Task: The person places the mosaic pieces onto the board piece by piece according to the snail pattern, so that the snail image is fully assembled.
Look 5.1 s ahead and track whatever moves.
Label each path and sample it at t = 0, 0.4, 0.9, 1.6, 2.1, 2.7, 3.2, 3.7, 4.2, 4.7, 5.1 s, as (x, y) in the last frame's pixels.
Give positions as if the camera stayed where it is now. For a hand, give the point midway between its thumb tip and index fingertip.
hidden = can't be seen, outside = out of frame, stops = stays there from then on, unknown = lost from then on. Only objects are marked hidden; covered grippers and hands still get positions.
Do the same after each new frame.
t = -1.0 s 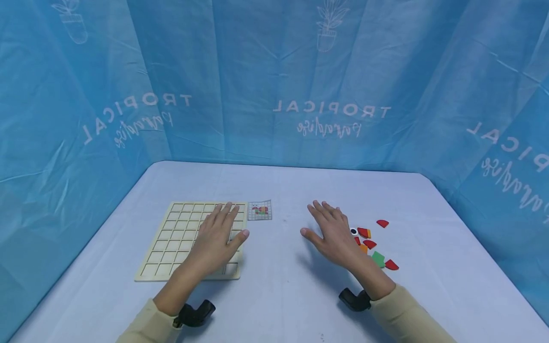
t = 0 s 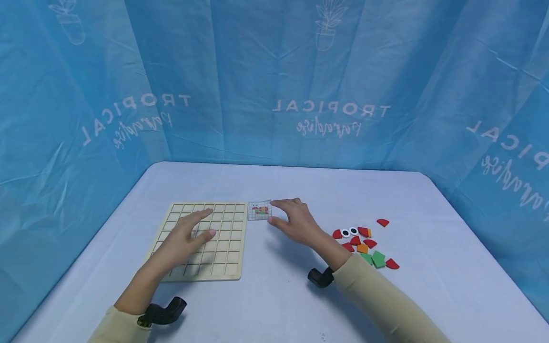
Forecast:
wooden grid board: (196, 239) (196, 239) (196, 239) (196, 239) (196, 239) (197, 240) (196, 240) (201, 241) (231, 244) (264, 245) (283, 245)
snail pattern card: (260, 211) (260, 211) (260, 211) (261, 212) (261, 212) (264, 212) (273, 213) (277, 213) (294, 215) (316, 215) (332, 215)
left hand: (209, 219) (193, 219) (175, 220) (166, 227) (161, 231) (159, 234) (160, 233) (162, 235) (188, 238) (219, 239) (238, 237)
right hand: (263, 210) (260, 208) (255, 206) (253, 209) (253, 210) (257, 211) (268, 214) (271, 214) (290, 216) (312, 216) (326, 215)

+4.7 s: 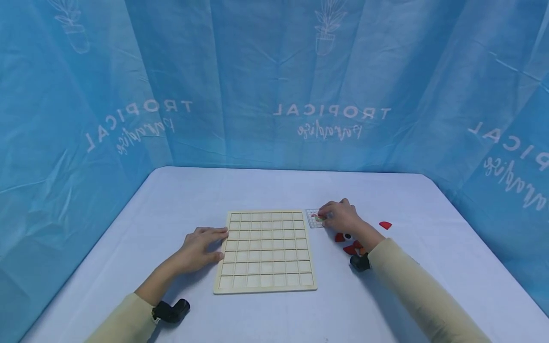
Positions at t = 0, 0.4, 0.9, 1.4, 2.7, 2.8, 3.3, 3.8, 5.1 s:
wooden grid board: (266, 249) (285, 248) (292, 247) stops
snail pattern card: (318, 218) (334, 217) (341, 217) stops
left hand: (222, 243) (240, 241) (248, 240) stops
right hand: (314, 219) (329, 218) (335, 219) (337, 210) (388, 233) (388, 230) (381, 223) (375, 224) (372, 224)

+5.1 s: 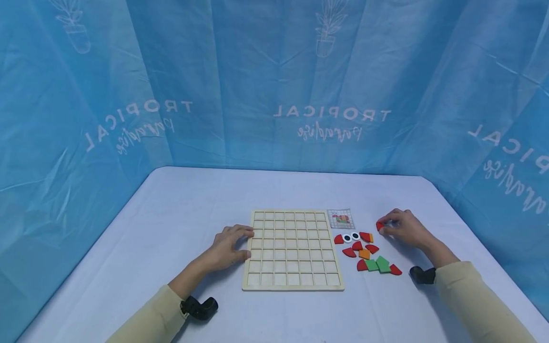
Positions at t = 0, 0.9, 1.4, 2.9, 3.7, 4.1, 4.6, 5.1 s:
red quarter-circle tile: (380, 226) (336, 222) (316, 226) (313, 233) stops
right hand: (371, 226) (327, 222) (308, 226) (315, 226) (366, 239) (370, 245) (368, 248) (360, 238)

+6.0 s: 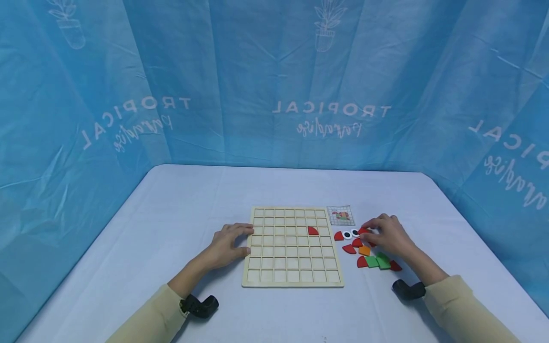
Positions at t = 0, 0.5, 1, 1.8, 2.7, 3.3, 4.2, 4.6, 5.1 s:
red quarter-circle tile: (364, 232) (362, 230) (333, 230) (314, 237) stops
orange square tile: (370, 234) (370, 234) (370, 234) (370, 234) hidden hidden (367, 233) (367, 232) (356, 223)
right hand: (355, 232) (351, 230) (324, 232) (305, 239) (317, 229) (353, 229) (358, 234) (360, 234) (348, 225)

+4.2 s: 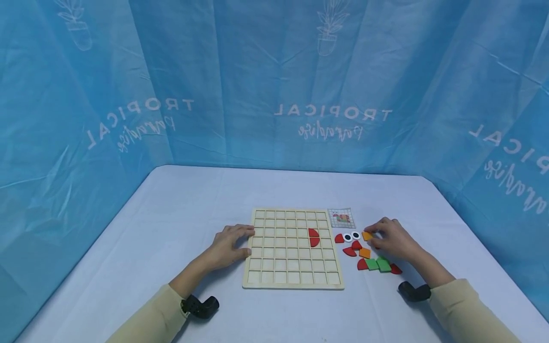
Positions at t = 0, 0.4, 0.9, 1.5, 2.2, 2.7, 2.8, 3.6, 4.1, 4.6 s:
orange square tile: (367, 235) (368, 235) (356, 226) (318, 221) (302, 224) (302, 229) stops
right hand: (359, 236) (360, 236) (349, 227) (311, 222) (295, 225) (296, 230) (295, 231) (295, 228) (316, 226) (347, 241)

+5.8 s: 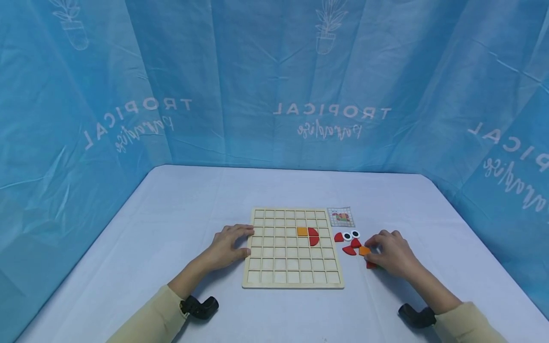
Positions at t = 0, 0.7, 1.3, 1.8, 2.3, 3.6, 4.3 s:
orange square tile: (364, 251) (362, 244) (325, 234) (305, 235) (303, 239) stops
right hand: (358, 253) (356, 244) (321, 234) (299, 236) (297, 240) (337, 222) (372, 239)

